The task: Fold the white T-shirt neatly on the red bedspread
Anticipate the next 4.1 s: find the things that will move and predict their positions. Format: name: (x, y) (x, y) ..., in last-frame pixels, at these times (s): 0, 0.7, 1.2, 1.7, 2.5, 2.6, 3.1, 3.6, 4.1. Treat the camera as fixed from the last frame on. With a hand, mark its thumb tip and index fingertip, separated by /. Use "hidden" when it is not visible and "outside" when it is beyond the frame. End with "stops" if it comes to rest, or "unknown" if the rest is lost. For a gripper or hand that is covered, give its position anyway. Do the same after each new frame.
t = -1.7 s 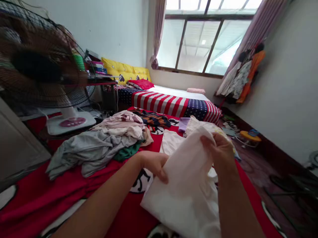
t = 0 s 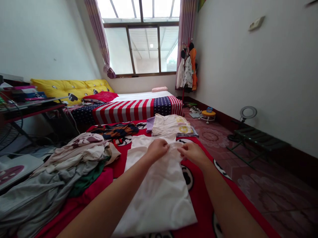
white T-shirt: (157, 185) (155, 184) (156, 184) (156, 182) (158, 171) (157, 172) (153, 170) (149, 215) (156, 214)
left hand: (169, 146)/(168, 151) (157, 127)/(153, 117) (132, 154)/(127, 159) (139, 154)/(135, 152) (138, 141)/(140, 141) (136, 144)/(138, 143) (132, 199)/(133, 183) outside (149, 197)/(153, 177)
right hand: (177, 149)/(180, 155) (170, 141)/(166, 144) (170, 151)/(171, 150) (169, 152)/(170, 148) (173, 139)/(174, 137) (172, 140)/(174, 138) (185, 200)/(176, 190) outside (175, 177)/(167, 169)

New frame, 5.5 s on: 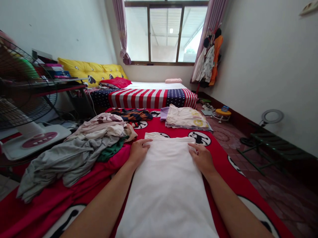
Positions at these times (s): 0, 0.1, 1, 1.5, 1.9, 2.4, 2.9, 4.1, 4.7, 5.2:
white T-shirt: (168, 184) (168, 183) (170, 180) (168, 181) (169, 181) (170, 186) (169, 187) (162, 185) (166, 142) (174, 112)
left hand: (150, 146)/(152, 139) (150, 143)/(153, 139) (154, 186)/(155, 180) (128, 228)/(145, 228) (123, 227)/outside (172, 182)/(173, 183) (170, 166)/(167, 150) (145, 148)/(147, 143) (134, 137)/(140, 135) (121, 136)/(134, 132)
right hand: (191, 150)/(188, 145) (191, 149)/(187, 146) (196, 148)/(196, 141) (215, 216)/(204, 215) (215, 215)/(210, 222) (205, 216)/(194, 209) (161, 171)/(161, 149) outside/(144, 218) (171, 127)/(172, 126) unknown

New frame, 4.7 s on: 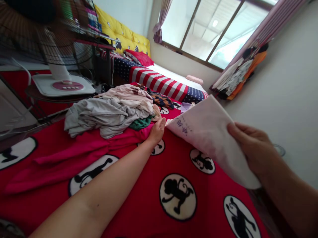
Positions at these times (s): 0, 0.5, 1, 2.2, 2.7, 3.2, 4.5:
white T-shirt: (211, 136) (220, 112) (196, 154) (203, 159) (203, 159) (203, 159) (195, 159)
left hand: (165, 119)/(168, 120) (153, 114)/(162, 115) (169, 122)/(164, 121) (195, 151)/(194, 141) (193, 151)/(191, 140) (193, 151)/(191, 140) (167, 128)/(167, 125)

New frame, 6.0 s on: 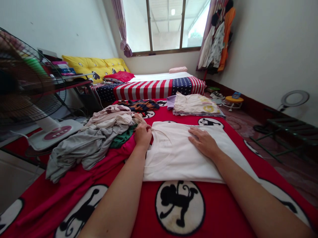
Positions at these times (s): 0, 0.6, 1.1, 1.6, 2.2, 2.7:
left hand: (149, 128)/(151, 127) (151, 129)/(151, 127) (148, 128)/(150, 126) (147, 127)/(150, 126) (150, 124)/(150, 123) (181, 140)/(176, 131)

